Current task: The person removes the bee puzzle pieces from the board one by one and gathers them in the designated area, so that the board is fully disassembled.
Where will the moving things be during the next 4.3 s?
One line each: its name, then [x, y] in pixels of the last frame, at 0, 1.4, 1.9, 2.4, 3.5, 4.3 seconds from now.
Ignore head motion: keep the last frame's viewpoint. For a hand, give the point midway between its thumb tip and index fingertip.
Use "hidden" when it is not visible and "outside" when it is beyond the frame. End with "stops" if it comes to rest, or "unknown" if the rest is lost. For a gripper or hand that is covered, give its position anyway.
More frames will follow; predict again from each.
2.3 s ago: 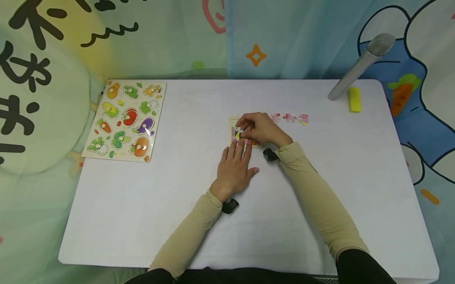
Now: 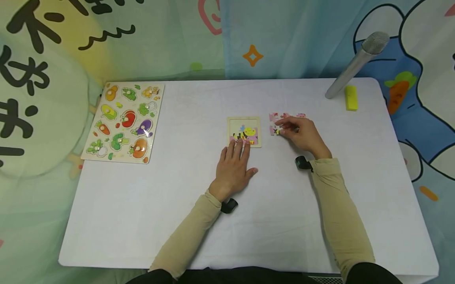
right hand: [283, 128] [284, 131] [272, 126] [253, 130] [250, 131] [248, 131]

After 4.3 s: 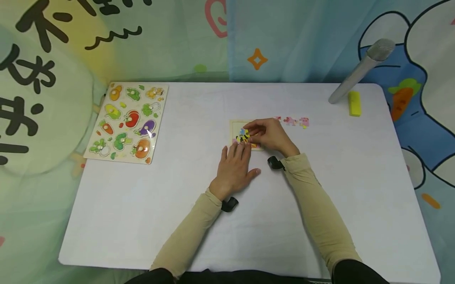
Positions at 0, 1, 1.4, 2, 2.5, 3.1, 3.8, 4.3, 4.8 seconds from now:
puzzle piece with blue wings and bee stripes: [244, 134] [256, 128] [279, 127] [295, 132] [292, 134] [292, 136] [292, 136] hidden hidden
right hand: [251, 134] [262, 127] [285, 125] [302, 133] [300, 135] [300, 135] [300, 135] [290, 131] [269, 134]

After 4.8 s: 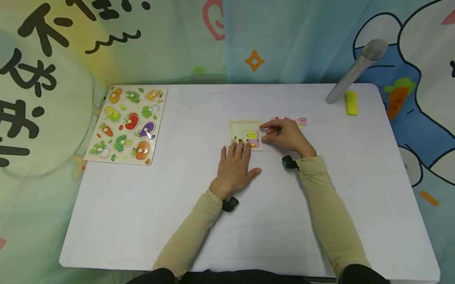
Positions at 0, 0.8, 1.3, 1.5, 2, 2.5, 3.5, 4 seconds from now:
pink puzzle piece with yellow bee head: [253, 135] [253, 135] [253, 135] [253, 135] [253, 135] [253, 135] [254, 133] [276, 129]
right hand: [267, 134] [262, 136] [261, 135] [261, 136] [260, 135] [260, 135] [261, 133] [282, 129]

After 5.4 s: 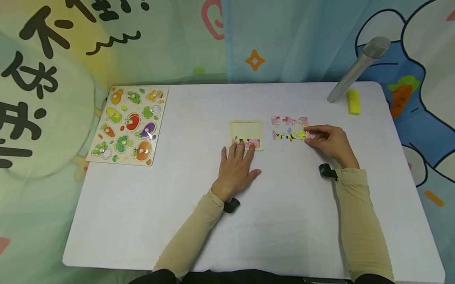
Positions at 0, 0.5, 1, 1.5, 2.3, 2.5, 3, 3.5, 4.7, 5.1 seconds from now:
right hand: [309, 135] [310, 135] [310, 135] [310, 134] [280, 124] [266, 125] [244, 133] stops

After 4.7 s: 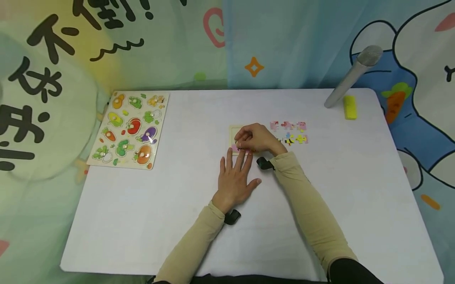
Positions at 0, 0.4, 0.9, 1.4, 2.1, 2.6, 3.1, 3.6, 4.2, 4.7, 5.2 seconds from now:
pink corner puzzle piece: [237, 147] [237, 144] [256, 134] [274, 135] [279, 145] [278, 151] stops
right hand: [243, 142] [243, 140] [262, 131] [278, 132] [286, 146] [283, 150] [284, 153] [284, 153] [284, 153] [282, 150] [262, 141]

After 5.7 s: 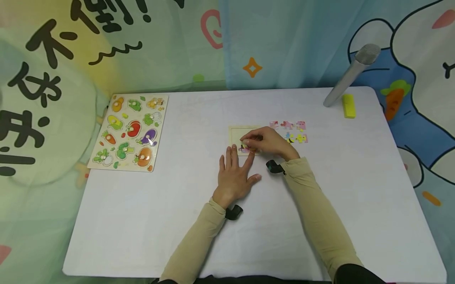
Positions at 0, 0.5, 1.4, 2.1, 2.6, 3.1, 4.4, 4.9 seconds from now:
pink edge puzzle piece with bee belly: [245, 148] [245, 148] [247, 141] [265, 139] [286, 142] [298, 147] [293, 152] [292, 153]
right hand: [249, 141] [248, 146] [251, 136] [270, 136] [290, 137] [305, 145] [302, 152] [301, 153]

